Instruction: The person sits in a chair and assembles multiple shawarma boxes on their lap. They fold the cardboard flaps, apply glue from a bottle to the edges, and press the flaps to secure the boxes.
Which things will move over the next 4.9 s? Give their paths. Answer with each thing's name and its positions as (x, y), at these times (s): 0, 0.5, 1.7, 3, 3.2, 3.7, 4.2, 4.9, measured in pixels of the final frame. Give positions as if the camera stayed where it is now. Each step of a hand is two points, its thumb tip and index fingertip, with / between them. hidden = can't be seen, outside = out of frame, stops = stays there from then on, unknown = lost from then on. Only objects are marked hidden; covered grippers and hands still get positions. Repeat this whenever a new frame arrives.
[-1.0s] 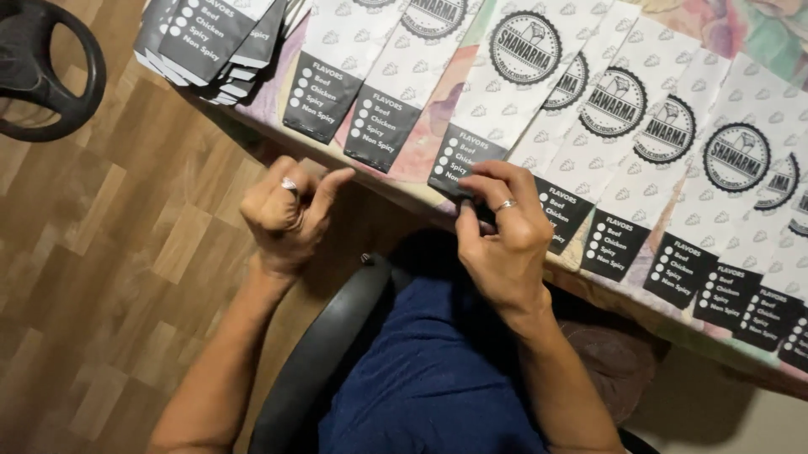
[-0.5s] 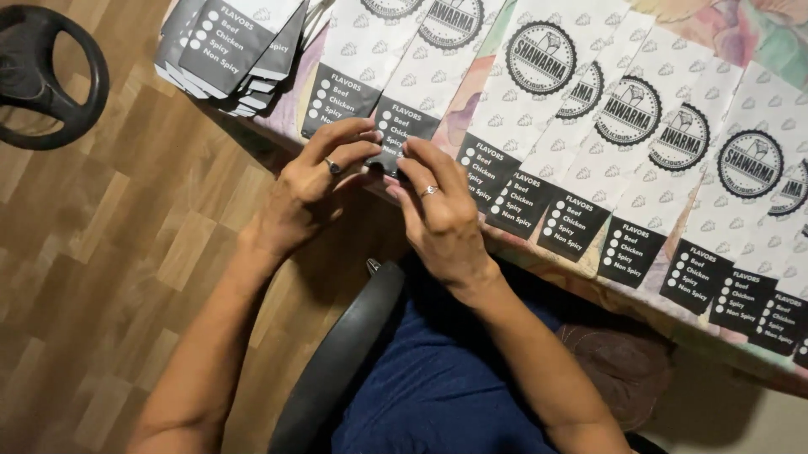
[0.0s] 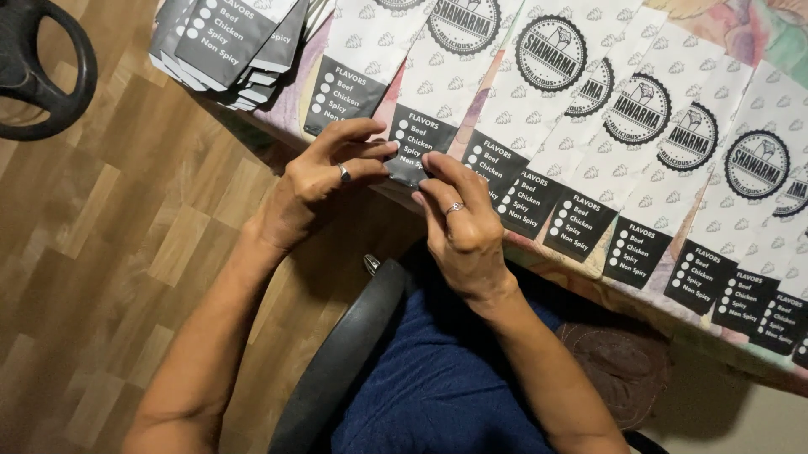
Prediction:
shawarma paper sleeve: (451, 61) (450, 61) (448, 61) (484, 68) stops
left hand: (382, 171)/(388, 171) (389, 159)/(382, 162) (394, 151)/(369, 131) (312, 145)/(312, 121) (317, 147)/(314, 138) (324, 125)/(309, 123) (309, 121)/(297, 107) (301, 121)/(283, 101)
right hand: (415, 188)/(422, 183) (420, 172)/(428, 182) (405, 171)/(425, 155) (354, 161)/(352, 150) (357, 161)/(357, 158) (357, 146)/(363, 162) (357, 153)/(354, 132) (353, 151)/(362, 133)

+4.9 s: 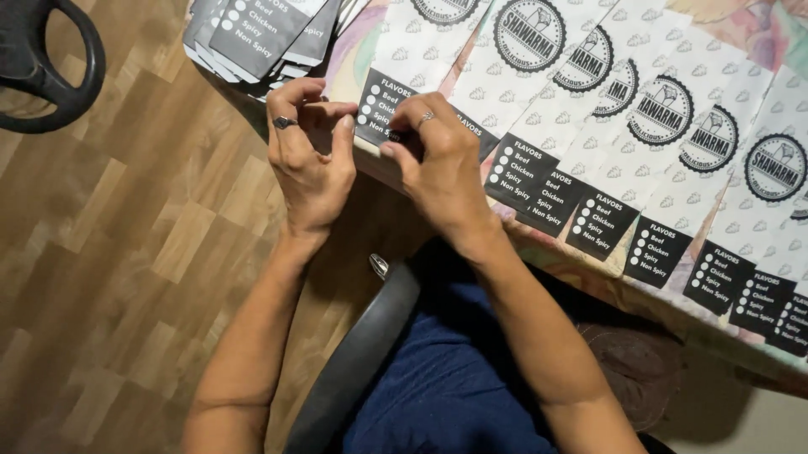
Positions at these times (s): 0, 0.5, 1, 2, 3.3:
shawarma paper sleeve: (423, 44) (425, 38) (471, 8) (596, 44) (596, 44)
shawarma paper sleeve: (792, 240) (792, 240) (792, 240) (792, 240) (801, 214)
shawarma paper sleeve: (797, 309) (797, 309) (797, 309) (797, 309) outside
left hand: (337, 115)/(323, 93) (341, 112)/(322, 87) (707, 338)/(698, 323) (579, 189)/(580, 184) outside
right hand: (384, 146)/(397, 128) (396, 155)/(398, 132) (408, 154)/(402, 124) (775, 245)/(795, 243) (791, 273)/outside

